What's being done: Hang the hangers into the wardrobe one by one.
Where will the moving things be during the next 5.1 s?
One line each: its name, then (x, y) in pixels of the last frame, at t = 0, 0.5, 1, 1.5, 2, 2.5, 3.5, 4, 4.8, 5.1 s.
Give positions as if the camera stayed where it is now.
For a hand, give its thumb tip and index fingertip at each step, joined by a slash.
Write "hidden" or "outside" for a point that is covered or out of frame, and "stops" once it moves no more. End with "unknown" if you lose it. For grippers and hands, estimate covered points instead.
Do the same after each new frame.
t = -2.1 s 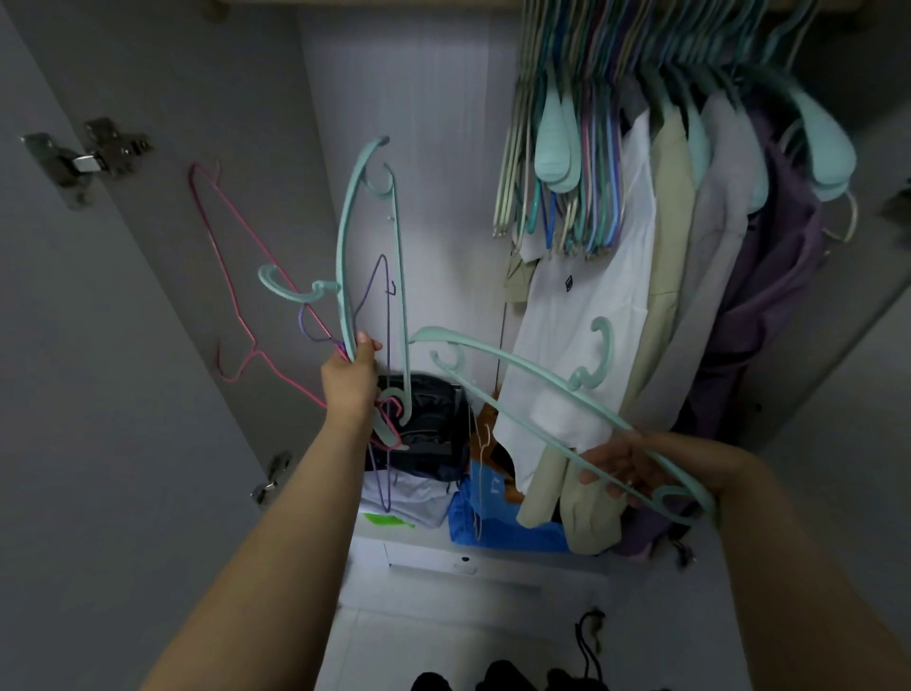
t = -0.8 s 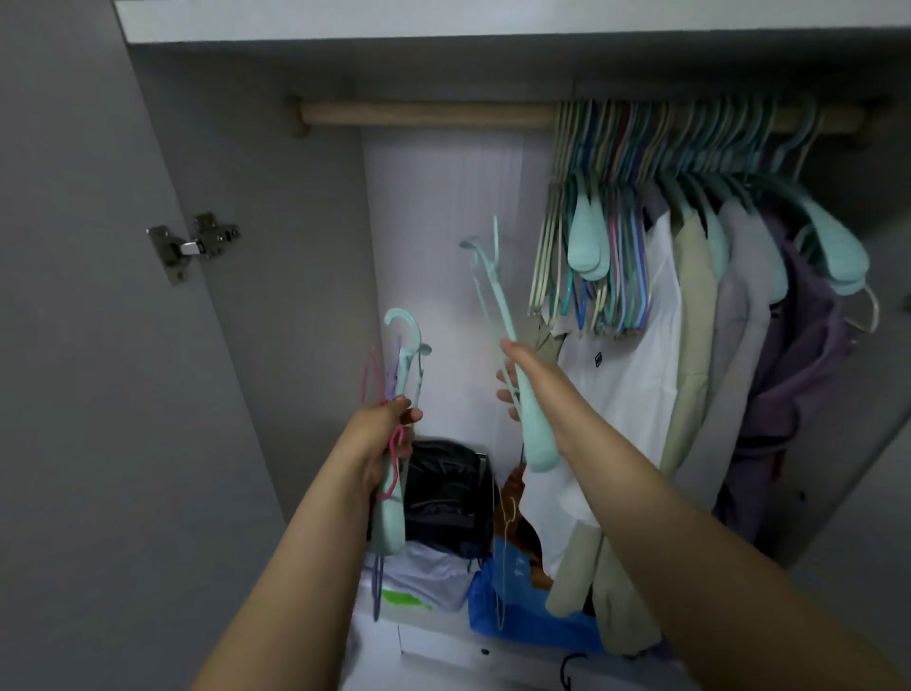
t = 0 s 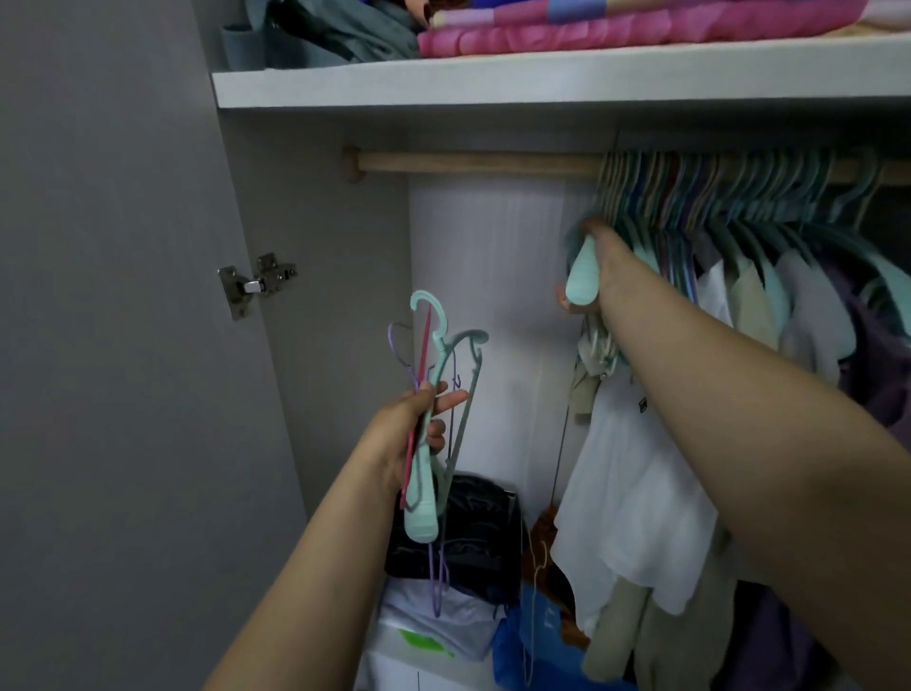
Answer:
mint plastic hanger: (434, 416) (448, 449) (482, 455) (487, 444) (523, 449) (506, 248) (576, 282) stops
purple wire hanger: (431, 463) (448, 500) (452, 536) (448, 518) (413, 515) (409, 470) (449, 449) (522, 266) (564, 285) (564, 285)
hot pink wire hanger: (417, 406) (423, 451) (438, 459) (410, 475) (396, 448) (397, 421) (405, 414) (414, 417) (379, 380) (414, 362)
left hand: (434, 390)/(448, 391) (442, 423)/(453, 426) (456, 459)/(467, 463) (429, 448)/(436, 438) (400, 413)/(428, 424) (424, 409)/(433, 404) (434, 403)/(436, 395) (429, 414)/(427, 413) (385, 401)/(388, 393) (401, 404)/(416, 403)
right hand: (569, 219)/(567, 257) (430, 459)/(433, 496) (478, 527)/(472, 516) (536, 561)/(572, 486) (539, 515)/(543, 516) (487, 237)/(489, 260) (433, 563)/(474, 478) (514, 334)/(512, 359) (457, 423)/(444, 485) (483, 455)/(461, 472)

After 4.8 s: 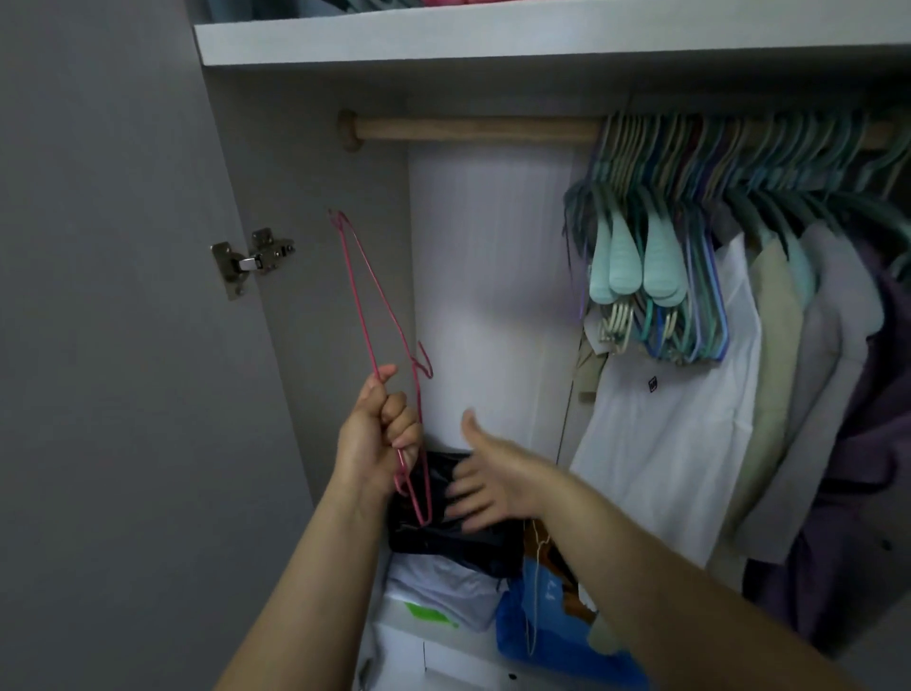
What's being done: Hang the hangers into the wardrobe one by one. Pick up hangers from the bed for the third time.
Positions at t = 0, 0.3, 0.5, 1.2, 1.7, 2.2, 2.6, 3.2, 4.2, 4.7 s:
hot pink wire hanger: (387, 363) (422, 344) (448, 313) (563, 219) (615, 253) (576, 387) hidden hidden hidden hidden
left hand: (390, 383)/(394, 375) (406, 386)/(423, 385) (432, 393)/(446, 386) (422, 428)/(437, 417) (404, 505)/(420, 492) outside unknown
right hand: (465, 405)/(451, 467) (492, 437)/(470, 455) (521, 385)/(504, 404) (518, 265)/(516, 256) (555, 323)/(567, 318) outside unknown

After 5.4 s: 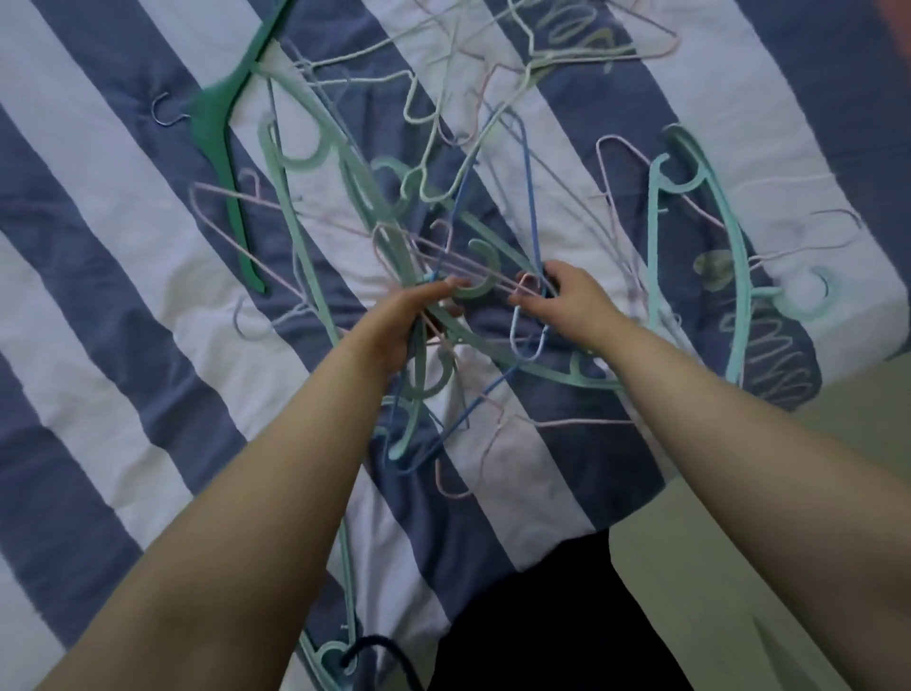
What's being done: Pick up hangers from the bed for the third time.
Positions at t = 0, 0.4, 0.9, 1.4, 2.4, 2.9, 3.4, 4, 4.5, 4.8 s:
bunch of assorted hangers: (413, 264) (383, 201) (175, 147) hidden hidden hidden outside (232, 481) (338, 486) (347, 475)
left hand: (453, 286)/(464, 291) (447, 187)/(467, 199) outside/(368, 41) unknown
right hand: (508, 300)/(519, 285) (527, 215)/(529, 194) (596, 185)/(588, 188) unknown

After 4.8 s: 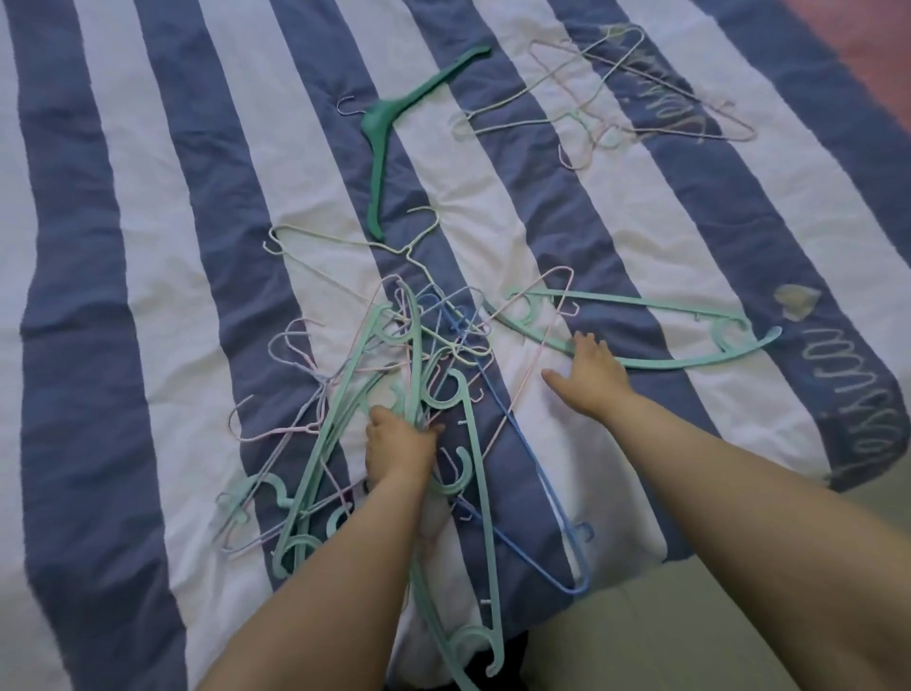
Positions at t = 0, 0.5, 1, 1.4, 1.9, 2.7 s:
bunch of assorted hangers: (406, 420) (383, 438) (390, 312) (435, 155) (397, 27) (391, 158)
mint plastic hanger: (631, 332) (546, 366) (589, 235) (493, 51) hidden hidden
left hand: (439, 422)/(390, 423) (405, 417)/(394, 418) (403, 254)/(405, 254) (452, 82)/(481, 82) (426, 6)/(425, 5) (405, 154)/(386, 157)
right hand: (542, 369)/(579, 334) (532, 349)/(533, 338) (570, 194)/(556, 180) (474, 85)/(448, 95) (560, 52)/(551, 48) (571, 143)/(601, 128)

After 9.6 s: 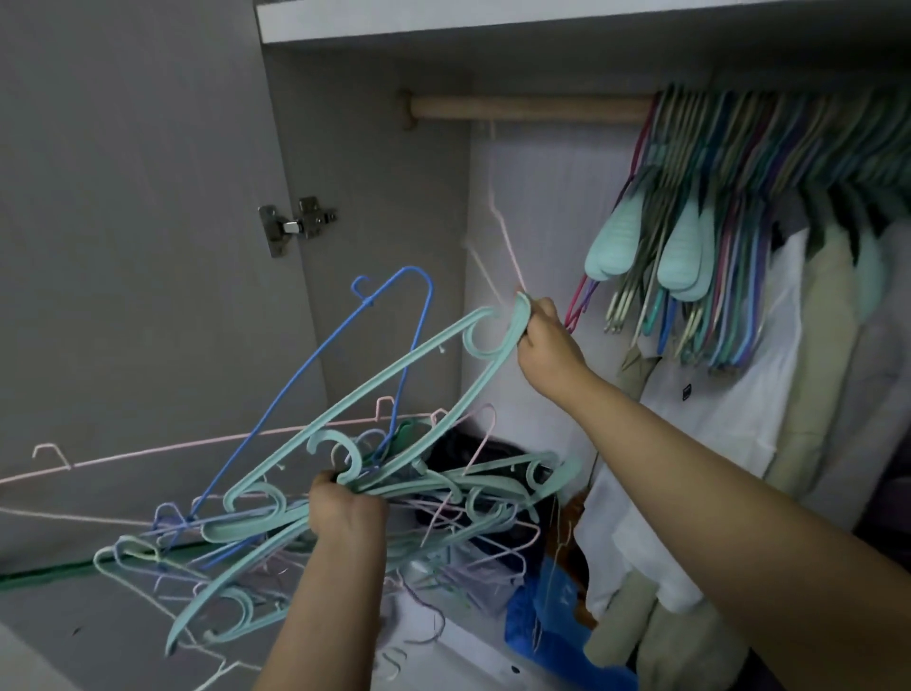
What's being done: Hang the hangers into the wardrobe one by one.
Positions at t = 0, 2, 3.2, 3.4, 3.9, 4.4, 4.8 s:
bunch of assorted hangers: (349, 477) (471, 632) (404, 532) (386, 517) (377, 467) (376, 430) (359, 407)
dark green hanger: (185, 549) (437, 507) (433, 418) (441, 405) (429, 366) (420, 335) (403, 310)
pale pink wire hanger: (498, 249) (573, 271) stops
pale green wire hanger: (157, 556) (482, 520) (595, 524) (587, 543) (517, 352) (486, 178) (563, 211)
left hand: (342, 464)/(351, 452) (509, 550)/(498, 551) (431, 478)/(444, 486) (445, 472)/(438, 475) (426, 427)/(432, 434) (415, 398)/(424, 403) (400, 373)/(422, 369)
right hand: (522, 326)/(514, 287) (576, 598)/(553, 568) (509, 384)/(537, 384) (502, 398)/(539, 407) (547, 322)/(521, 336) (529, 228)/(491, 228) (544, 271)/(523, 270)

